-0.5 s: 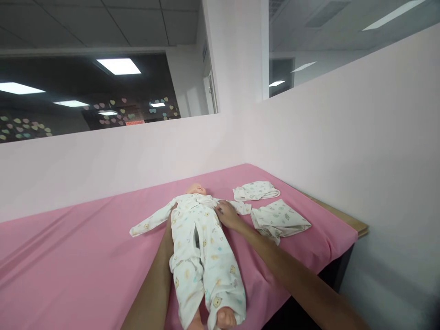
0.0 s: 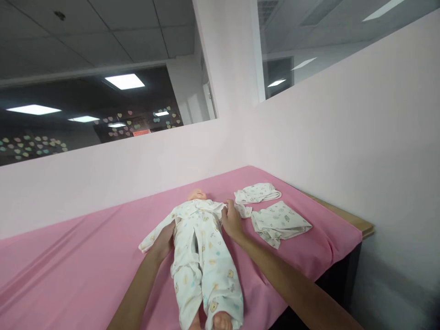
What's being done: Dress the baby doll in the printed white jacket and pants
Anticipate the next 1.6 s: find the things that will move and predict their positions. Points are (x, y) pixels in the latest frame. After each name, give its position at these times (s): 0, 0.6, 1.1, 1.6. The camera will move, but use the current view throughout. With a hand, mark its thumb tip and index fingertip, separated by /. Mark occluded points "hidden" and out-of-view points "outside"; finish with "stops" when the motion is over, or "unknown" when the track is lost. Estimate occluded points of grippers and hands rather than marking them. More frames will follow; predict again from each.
left hand: (181, 217)/(181, 216) (168, 233)/(167, 240) (175, 239)/(171, 249) (176, 239)/(175, 239)
right hand: (225, 207)/(222, 202) (221, 214)/(219, 217) (222, 225)/(226, 233) (224, 227)/(218, 226)

